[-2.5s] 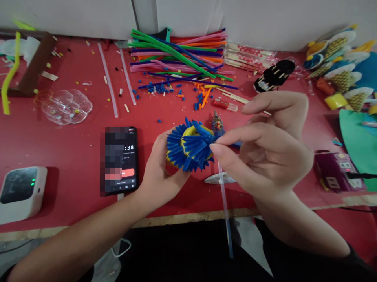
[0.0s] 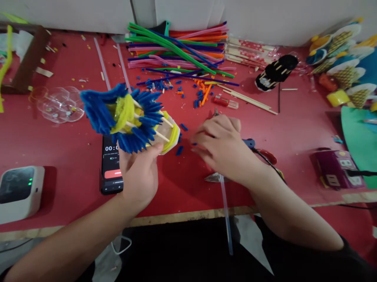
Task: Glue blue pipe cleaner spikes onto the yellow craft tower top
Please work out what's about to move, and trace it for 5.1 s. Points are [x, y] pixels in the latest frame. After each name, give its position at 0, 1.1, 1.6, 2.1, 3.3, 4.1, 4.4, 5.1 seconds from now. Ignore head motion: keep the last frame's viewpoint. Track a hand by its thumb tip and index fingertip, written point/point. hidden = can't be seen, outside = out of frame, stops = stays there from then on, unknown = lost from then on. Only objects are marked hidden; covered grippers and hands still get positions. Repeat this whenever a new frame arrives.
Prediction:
blue and yellow pipe cleaner tower: [130, 120] [168, 131] [184, 139] [189, 144] [189, 142] [192, 146] [192, 146] [193, 149]
short blue pipe cleaner piece: [194, 144] [217, 122] hidden hidden [209, 130] [209, 133] [209, 133] [209, 137]
left hand: [166, 145]/[138, 116] [188, 155]/[167, 137] [197, 163]/[179, 139] [198, 166]/[183, 139] [195, 164]/[183, 133] [197, 172]/[188, 135] [197, 173]/[188, 137] [196, 173]/[189, 138]
right hand: [193, 143]/[189, 145] [216, 131]/[209, 122] unknown

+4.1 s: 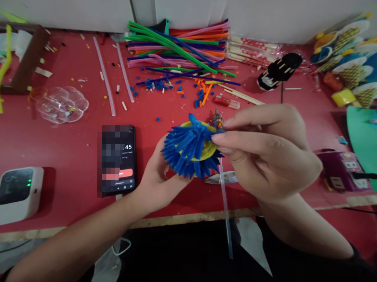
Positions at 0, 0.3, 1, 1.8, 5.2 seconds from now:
blue and yellow pipe cleaner tower: [191, 148] [191, 148] [192, 151] [144, 120] [183, 140]
short blue pipe cleaner piece: hidden hidden hidden [195, 161] [237, 143]
left hand: [196, 174]/[187, 136] [196, 176]/[187, 139] [195, 175]/[188, 139] [167, 146]/[151, 133] [193, 160]/[174, 137]
right hand: [223, 142]/[210, 143] [223, 142]/[207, 145] [222, 145]/[209, 149] [199, 157]/[198, 164] [226, 147]/[242, 141]

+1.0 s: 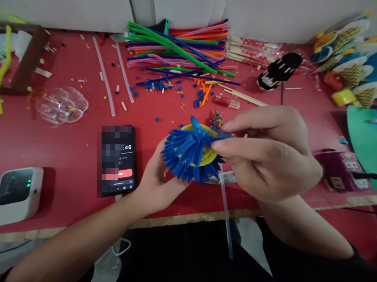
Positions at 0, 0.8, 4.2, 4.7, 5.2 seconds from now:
blue and yellow pipe cleaner tower: [192, 151] [144, 121] [182, 140] [183, 140] [191, 147]
short blue pipe cleaner piece: hidden [195, 161] [237, 143] [248, 140] [230, 156]
left hand: [195, 175]/[188, 140] [167, 147]/[150, 134] [193, 161]/[174, 137] [193, 163]/[175, 135] [195, 170]/[184, 141]
right hand: [222, 145]/[209, 149] [199, 158]/[198, 164] [226, 148]/[242, 142] [243, 145]/[257, 130] [233, 153]/[226, 151]

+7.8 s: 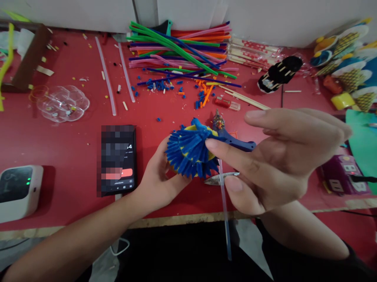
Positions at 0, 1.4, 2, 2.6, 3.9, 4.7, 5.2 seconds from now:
blue and yellow pipe cleaner tower: [191, 150] [149, 125] [143, 123] [149, 124] [176, 135] [197, 152] [198, 153]
short blue pipe cleaner piece: hidden [196, 142] [193, 145] [191, 146] [235, 124] [225, 137] [219, 145]
left hand: [197, 171]/[187, 138] [177, 146]/[159, 129] [175, 145]/[152, 124] [177, 146]/[152, 125] [193, 159]/[171, 133] [206, 177]/[195, 152] [206, 178]/[198, 148]
right hand: [232, 173]/[208, 139] [219, 134]/[210, 126] [195, 146]/[196, 153] [199, 148]/[188, 150] [232, 126]/[238, 120] unknown

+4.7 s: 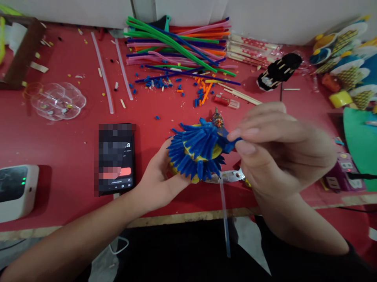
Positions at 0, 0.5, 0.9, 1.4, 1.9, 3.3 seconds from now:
blue and yellow pipe cleaner tower: [196, 150] [197, 151] [196, 152] [197, 153] [199, 157] [199, 158]
short blue pipe cleaner piece: [224, 135] [218, 143] [217, 143] [213, 139] [214, 140] [213, 150]
left hand: [205, 175]/[194, 150] [205, 176]/[197, 146] [202, 179]/[196, 148] [201, 180]/[195, 151] [205, 188]/[195, 159] [204, 188]/[194, 160]

